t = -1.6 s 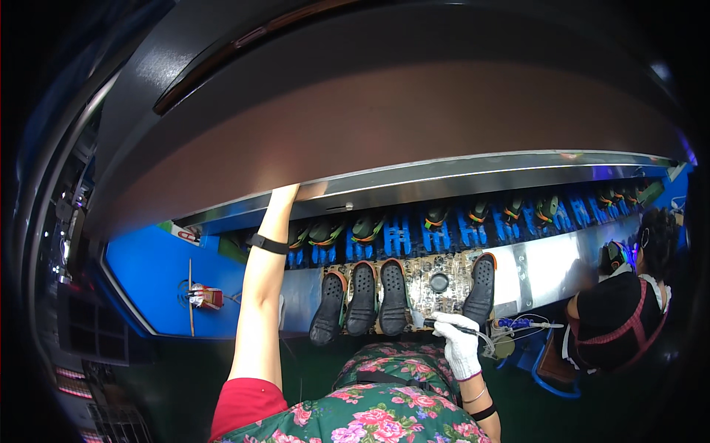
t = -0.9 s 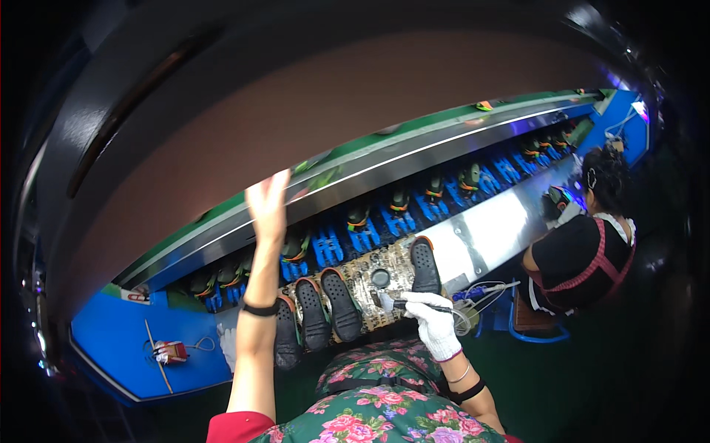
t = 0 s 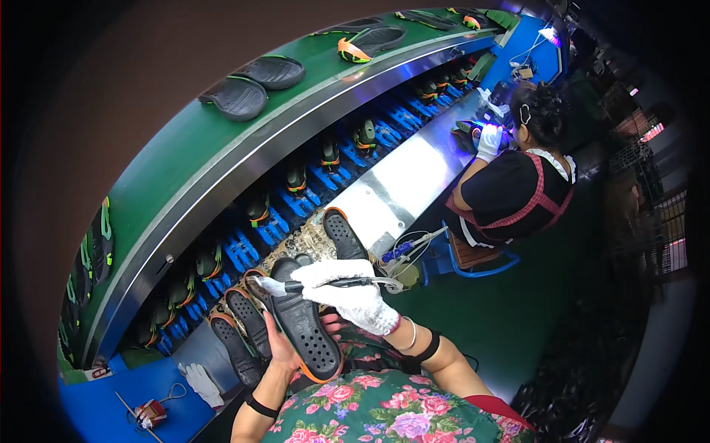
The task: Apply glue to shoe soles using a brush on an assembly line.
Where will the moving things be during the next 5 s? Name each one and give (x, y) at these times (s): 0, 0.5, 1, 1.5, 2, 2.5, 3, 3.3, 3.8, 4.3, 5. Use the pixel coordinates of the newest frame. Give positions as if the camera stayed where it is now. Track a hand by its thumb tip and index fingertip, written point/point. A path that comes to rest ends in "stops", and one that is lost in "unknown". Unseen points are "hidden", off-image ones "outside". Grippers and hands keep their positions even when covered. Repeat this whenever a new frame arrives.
glue brush with feed tube: (297, 287) (321, 238) (327, 238) (314, 273) (315, 262) (312, 287) (319, 283) (325, 283) (333, 277) (336, 276) (342, 274)
black sole with orange and green trim: (304, 321) (318, 268) (331, 271) (315, 272) (307, 273) (289, 263) (275, 252) (269, 249) (269, 242) stops
left hand: (258, 307)/(315, 301) (263, 270)/(308, 240) (283, 278)/(331, 246) (281, 291)/(326, 261) (264, 282)/(315, 255) (244, 273)/(309, 245) (229, 272)/(300, 242) (221, 275)/(291, 232) (219, 271)/(289, 224) (221, 266)/(294, 221) (219, 264)/(293, 218)
right hand: (309, 294)/(302, 276) (344, 261)/(334, 248) (351, 283)/(336, 262) (348, 299)/(334, 285) (344, 290)/(333, 282) (336, 299)/(326, 295) (346, 303)/(337, 298) (350, 300)/(341, 295) (354, 297)/(349, 288) (359, 288)/(356, 283) (365, 285)/(362, 281)

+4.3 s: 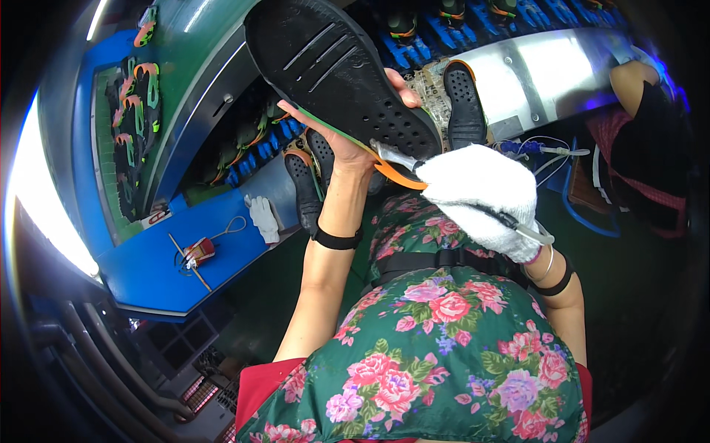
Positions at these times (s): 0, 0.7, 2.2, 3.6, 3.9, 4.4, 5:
glue brush with feed tube: (417, 166) (427, 166) (436, 174) (448, 135) (434, 141) (426, 79) (403, 115)
black sole with orange and green trim: (342, 89) (337, 86) (368, 84) (426, 129) (409, 126) (421, 119) (417, 117)
left hand: (269, 118)/(378, 69) (264, 116)/(377, 65) (282, 97)/(400, 58) (405, 122)/(434, 116) (352, 131)/(396, 114) (383, 127)/(441, 113) (383, 135)/(438, 122)
right hand: (442, 195)/(440, 189) (452, 194)/(450, 190) (457, 199)/(456, 194) (470, 144)/(463, 138) (454, 163)/(447, 157) (459, 151)/(442, 123) (435, 175)/(405, 150)

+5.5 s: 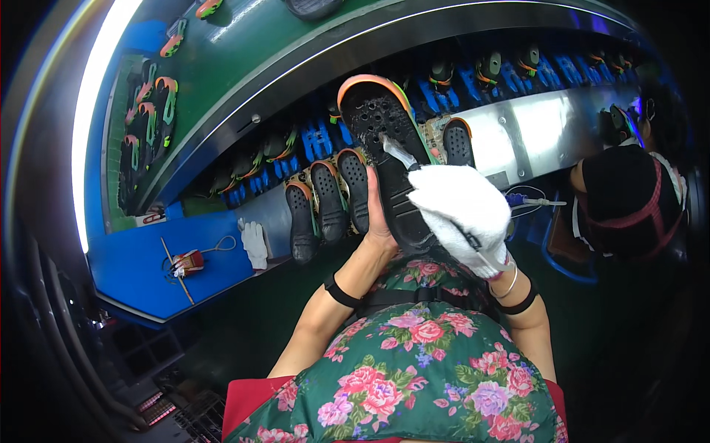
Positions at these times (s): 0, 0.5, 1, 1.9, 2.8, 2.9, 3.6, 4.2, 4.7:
glue brush with feed tube: (414, 167) (399, 201) (414, 196) (415, 224) (401, 228) (397, 240) (407, 244) (429, 197) (428, 203)
black sole with orange and green trim: (390, 163) (380, 140) (372, 134) (407, 128) (402, 127) (398, 131) (390, 135) (304, 144) hidden
left hand: (361, 163)/(422, 149) (348, 148)/(420, 126) (342, 141)/(411, 115) (350, 130)/(428, 122) (358, 120)/(425, 118) (355, 121)/(423, 116) (351, 135)/(412, 122) (258, 176)/(324, 131) (241, 71)/(264, 51)
right hand: (426, 213)/(415, 200) (416, 236)/(404, 224) (423, 240)/(415, 231) (433, 250)/(427, 241) (416, 255)/(413, 247) (417, 252)/(414, 245) (424, 238)/(418, 226) (443, 208)/(441, 198) (432, 206)/(429, 195)

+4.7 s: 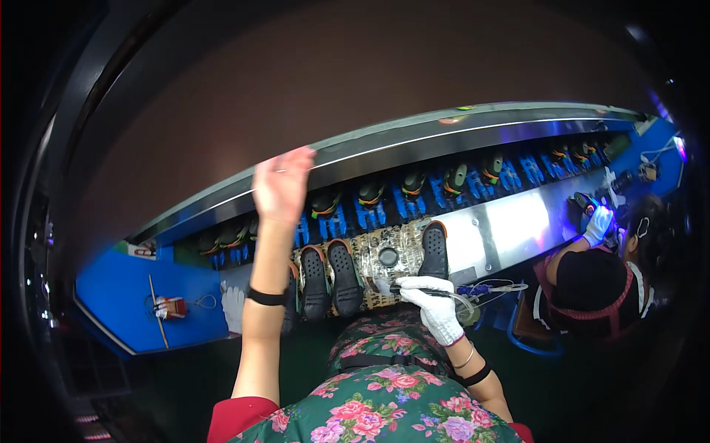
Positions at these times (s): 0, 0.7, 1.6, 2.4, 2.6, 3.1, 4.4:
glue brush with feed tube: (404, 290) (446, 300) (436, 293) (426, 292) (446, 277) (369, 295) (372, 266)
black sole with orange and green trim: hidden hidden hidden (327, 127) (282, 212) (364, 329) (374, 290)
left hand: (267, 153)/(287, 139) (511, 94)/(479, 52) (425, 144)/(420, 79) (302, 149)/(291, 145) (218, 215)/(209, 203) (333, 278)/(358, 278) (328, 282)/(380, 266)
right hand: (407, 293)/(405, 284) (446, 301)/(446, 293) (436, 294)/(435, 284) (435, 296)/(434, 285) (457, 282)/(459, 271) (388, 305)/(385, 288) (387, 315)/(375, 296)

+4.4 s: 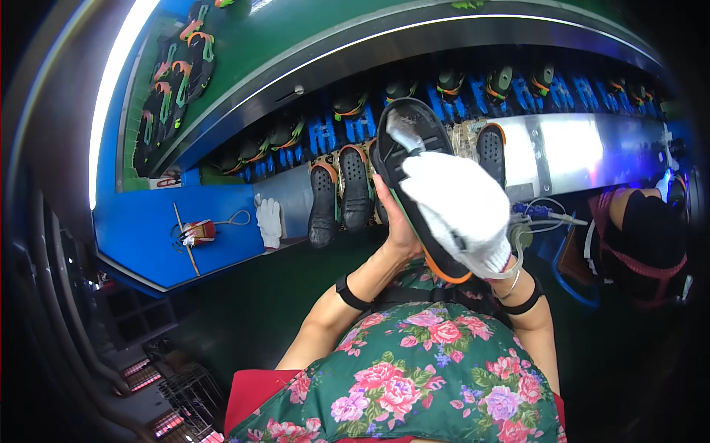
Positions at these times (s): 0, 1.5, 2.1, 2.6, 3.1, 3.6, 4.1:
glue brush with feed tube: (419, 153) (408, 208) (411, 220) (429, 214) (432, 221) (441, 220) (439, 227)
black sole with orange and green trim: (422, 190) (394, 173) (385, 162) (382, 157) (385, 147) (389, 139) (402, 134)
left hand: (366, 180)/(428, 162) (342, 166)/(422, 160) (328, 164)/(412, 151) (319, 159)/(406, 136) (315, 155)/(407, 128) (315, 147)/(416, 125) (326, 136)/(425, 115)
right hand: (436, 219)/(422, 191) (425, 237)/(413, 220) (429, 253)/(419, 239) (443, 253)/(436, 241) (447, 248)/(447, 243) (454, 246)/(454, 240) (449, 256)/(445, 244)

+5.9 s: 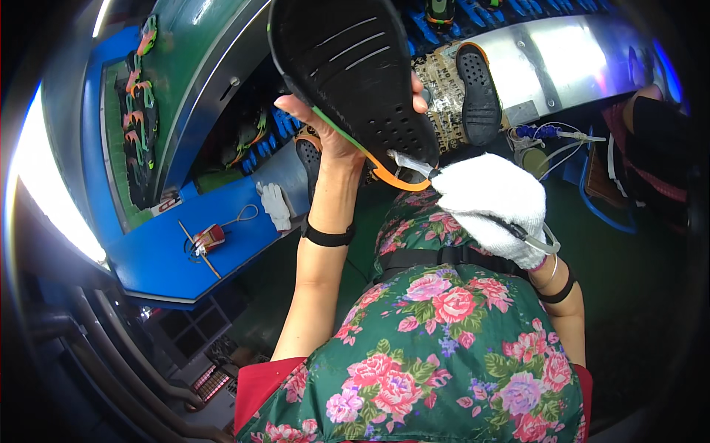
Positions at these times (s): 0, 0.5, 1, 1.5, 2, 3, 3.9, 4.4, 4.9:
glue brush with feed tube: (434, 173) (416, 199) (410, 180) (439, 119) (417, 119) (398, 102) (400, 166) (416, 157) (417, 191)
black sole with orange and green trim: (357, 86) (414, 97) (431, 112) (431, 121) (400, 107) (406, 100) (361, 77) (358, 84) (363, 80)
left hand: (256, 116)/(384, 49) (320, 71)/(438, 63) (378, 60)/(435, 84) (408, 119)/(434, 110) (343, 139)/(400, 108) (372, 113)/(436, 99) (331, 100)/(413, 61) (317, 101)/(394, 62) (307, 98)/(404, 63)
right hand: (454, 210)/(447, 199) (443, 233)/(430, 224) (441, 215)/(426, 211) (466, 136)/(455, 124) (450, 160)/(437, 150) (441, 152)/(415, 124) (430, 194)/(419, 183) (434, 204)/(424, 199) (445, 209)/(438, 204)

